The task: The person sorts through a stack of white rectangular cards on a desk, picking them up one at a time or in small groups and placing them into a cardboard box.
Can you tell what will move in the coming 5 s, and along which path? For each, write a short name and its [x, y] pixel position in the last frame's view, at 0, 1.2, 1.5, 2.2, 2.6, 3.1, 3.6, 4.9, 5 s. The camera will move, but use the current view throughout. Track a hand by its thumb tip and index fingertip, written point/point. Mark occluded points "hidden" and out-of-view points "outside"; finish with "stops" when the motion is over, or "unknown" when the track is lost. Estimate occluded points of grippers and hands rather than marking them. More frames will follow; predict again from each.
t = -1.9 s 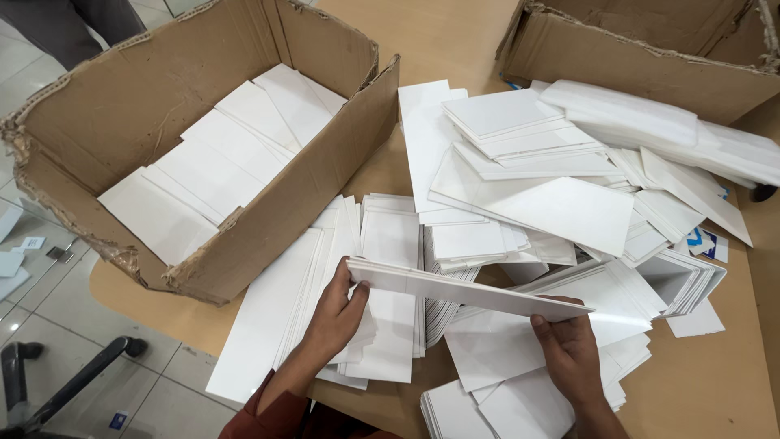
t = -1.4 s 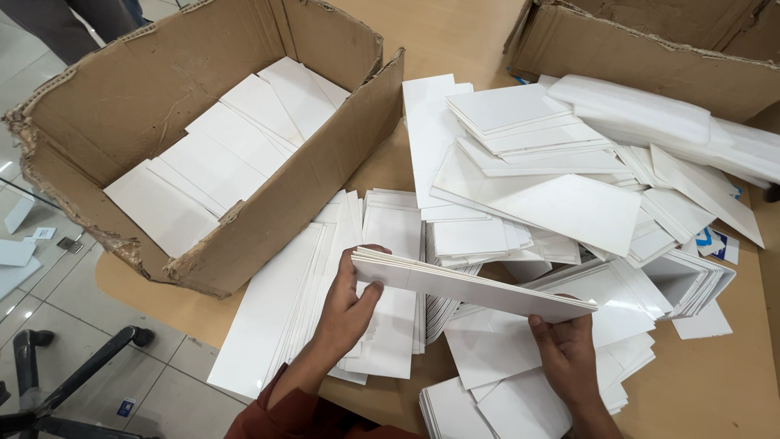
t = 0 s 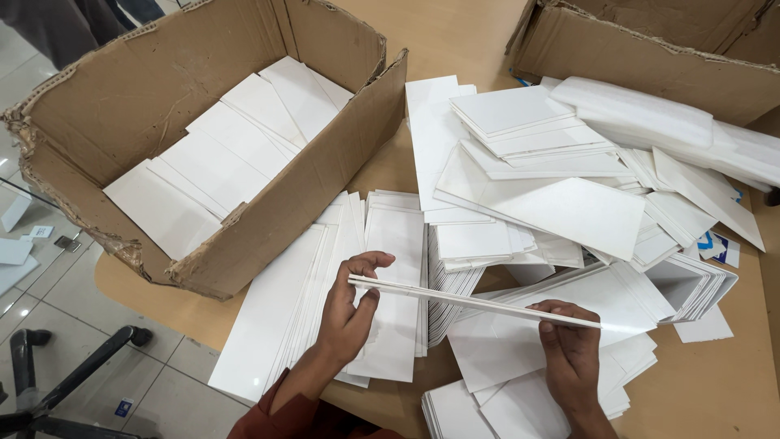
stack of white cards: [473, 301] [346, 217] [236, 89] [245, 151] stops
stack of white cards: [542, 327] [542, 327] [542, 327] [542, 327] [542, 327] [556, 305] [553, 313] [577, 319] [569, 322]
left hand: [372, 294]/[376, 276] [291, 270]/[281, 218] [185, 94]/[187, 85] [250, 197]/[234, 178] [430, 330]/[437, 291] [482, 375]/[488, 328] [494, 437]/[514, 382] [495, 433]/[507, 362] [494, 432]/[507, 362]
right hand: [544, 325]/[557, 312] [493, 325]/[486, 283] [489, 319]/[480, 283] [484, 318]/[468, 295] [480, 320]/[468, 303] [565, 281]/[593, 262] [561, 284]/[587, 262] [553, 361]/[575, 286] [546, 388]/[543, 298]

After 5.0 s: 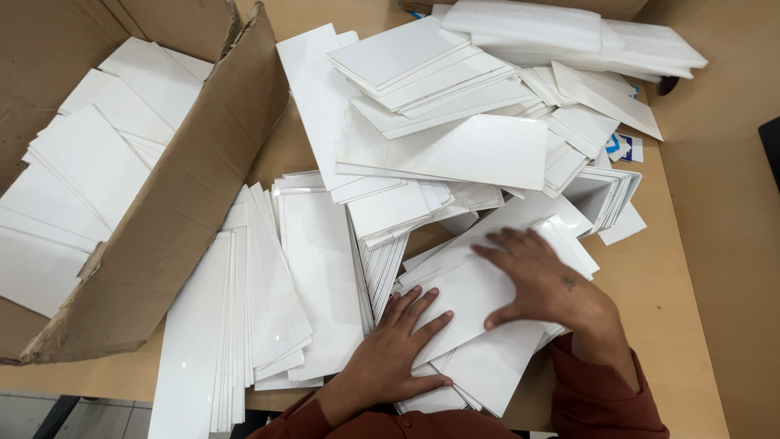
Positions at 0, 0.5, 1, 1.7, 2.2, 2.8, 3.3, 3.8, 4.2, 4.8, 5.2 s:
stack of white cards: [478, 283] [488, 289] [505, 282] [395, 247] [396, 253] [400, 252] [398, 248] [397, 255] stops
left hand: [450, 385]/[450, 314] [447, 381]/[447, 314] [427, 378]/[400, 309] [313, 300]/[296, 277] [321, 291]/[278, 259] [335, 303]/[279, 271] [333, 290]/[277, 247] [315, 284]/[279, 249] [314, 286]/[282, 256] [320, 292]/[279, 255] [313, 286]/[281, 255]
right hand: [490, 327]/[472, 240] [490, 340]/[448, 260] [513, 327]/[491, 239] [465, 239]/[532, 178] [472, 239]/[516, 195] [478, 237]/[511, 195] [477, 238]/[508, 198] [474, 251]/[511, 213] [468, 246]/[504, 206] [473, 246]/[513, 209] [469, 246]/[515, 201]

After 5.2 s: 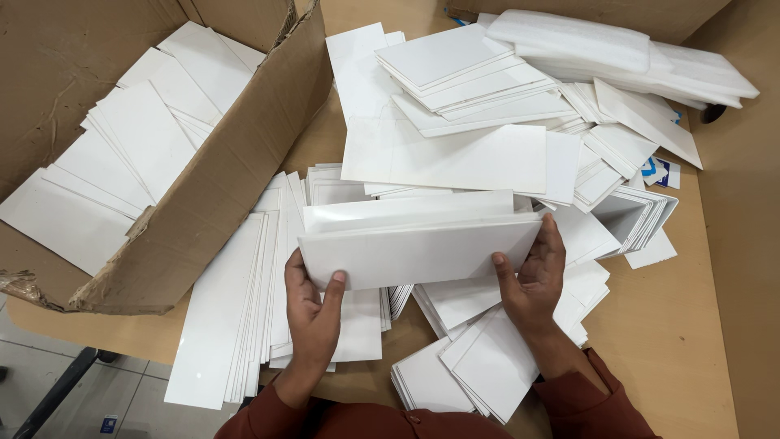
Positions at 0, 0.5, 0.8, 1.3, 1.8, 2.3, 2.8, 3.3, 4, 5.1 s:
stack of white cards: [420, 254] [421, 271] [421, 269] [414, 260] [317, 252] outside [51, 215] stops
stack of white cards: [408, 210] [408, 210] [408, 210] [408, 210] [408, 210] [408, 210] [408, 210] [395, 245] [413, 252] [408, 250]
left hand: [340, 277]/[313, 244] [329, 291]/[321, 277] [328, 288]/[319, 275] [298, 261]/[308, 239] [314, 295]/[311, 260] outside [41, 156]/[25, 150] [296, 257]/[266, 218] [325, 251]/[325, 233] [326, 258]/[327, 242]
right hand: [496, 255]/[548, 215] [497, 268]/[561, 232] [496, 267]/[554, 229] [516, 271]/[509, 235] [447, 315]/[434, 248] [450, 295]/[431, 263] [445, 301]/[429, 272] [505, 259]/[517, 238] [496, 264]/[534, 220] [543, 284]/[534, 242]

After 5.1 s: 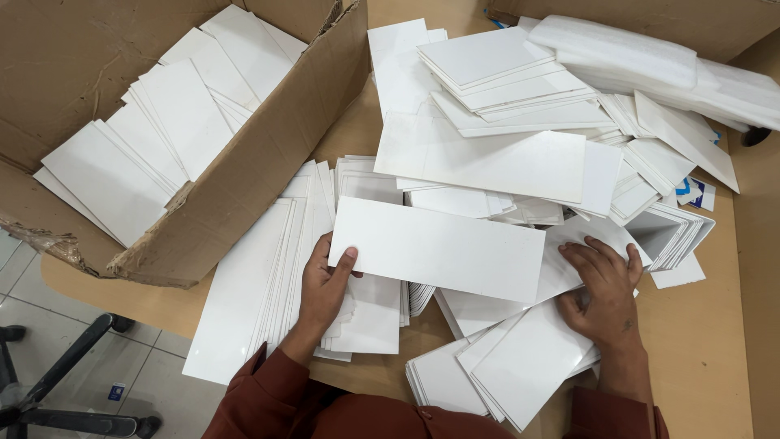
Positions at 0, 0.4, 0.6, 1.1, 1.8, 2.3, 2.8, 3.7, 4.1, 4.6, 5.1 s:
stack of white cards: [436, 249] [424, 245] [411, 219] [413, 234] [432, 248] [452, 261] [449, 250] [447, 252] stops
white rectangular card: [555, 271] [570, 262] [598, 278] [485, 252] [441, 251] hidden hidden hidden hidden hidden hidden
white rectangular card: [542, 348] [542, 348] [542, 348] [542, 348] [542, 348] [542, 348] [542, 348] [554, 349] [557, 340] [566, 327] [450, 256]
left hand: [354, 248]/[355, 234] [341, 251]/[341, 235] [325, 250]/[330, 231] [327, 250]/[342, 231] [338, 248]/[351, 237] [354, 270]/[359, 255] [350, 262]/[346, 247] [352, 271]/[342, 259] [351, 272]/[342, 260] [352, 274]/[345, 262] [344, 281]/[344, 261]
right hand: [567, 295]/[562, 252] [596, 272]/[591, 262] [637, 284]/[644, 283] [519, 264]/[517, 259] [521, 253]/[520, 235] [528, 268]/[561, 238] [520, 268]/[552, 234] [540, 389]/[530, 301] [552, 393]/[533, 295] [556, 361]/[570, 295] [503, 281]/[464, 261]

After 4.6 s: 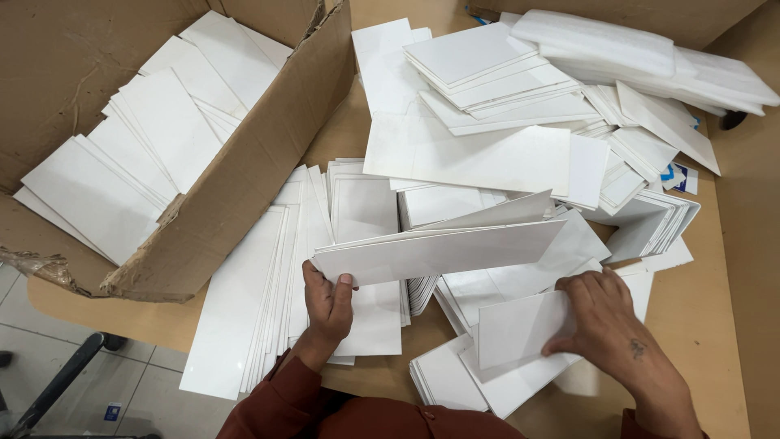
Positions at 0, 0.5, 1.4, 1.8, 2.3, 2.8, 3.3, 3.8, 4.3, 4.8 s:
stack of white cards: [439, 250] [436, 248] [419, 246] [419, 247] [422, 252] [423, 259] [431, 300] [377, 244] [104, 86] [150, 170]
white rectangular card: [561, 317] [443, 252] hidden hidden hidden hidden hidden hidden hidden hidden
left hand: [346, 275]/[338, 264] [338, 283]/[337, 262] [328, 285]/[325, 264] [325, 274]/[318, 247] [332, 274]/[320, 253] [347, 292]/[336, 259] [378, 335]/[391, 284] [322, 288]/[328, 234] [94, 132]/[102, 111] [123, 139]/[99, 106]
right hand: [553, 350]/[564, 285] [497, 275]/[457, 256] [506, 237]/[532, 203] [511, 247]/[528, 221] [511, 249]/[529, 216] [511, 242]/[522, 214] [489, 241]/[512, 196] [550, 213]/[535, 204] [522, 221]/[512, 216] [514, 224]/[506, 221]

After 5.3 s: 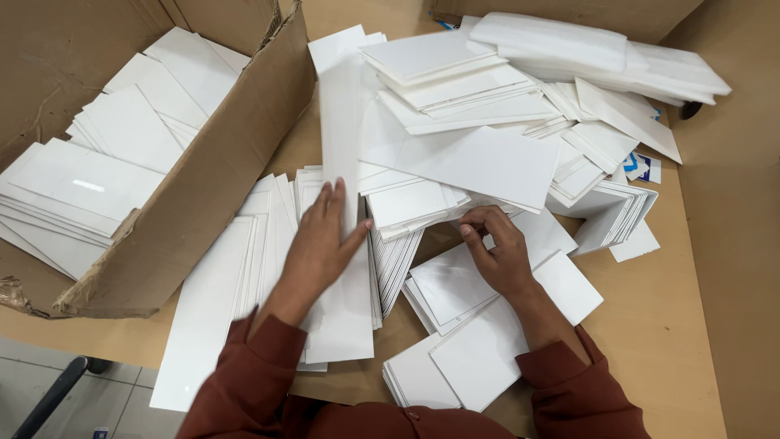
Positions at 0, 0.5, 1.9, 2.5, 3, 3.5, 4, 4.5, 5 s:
stack of white cards: [342, 152] [416, 198] [473, 251] [439, 252] [445, 268] [446, 270] [448, 273] [445, 267] [438, 264]
left hand: [371, 229]/[338, 177] [393, 300]/[390, 234] [409, 301]/[393, 245] [364, 262]/[323, 215] [349, 277]/[336, 256] [358, 276]/[353, 268] stops
right hand: [461, 227]/[464, 222] [466, 230]/[469, 229] [577, 245]/[592, 215] [520, 262]/[530, 237] [507, 279]/[532, 251] [511, 279]/[571, 244] [519, 278]/[569, 258] [531, 261]/[575, 243] [540, 189]/[544, 172]

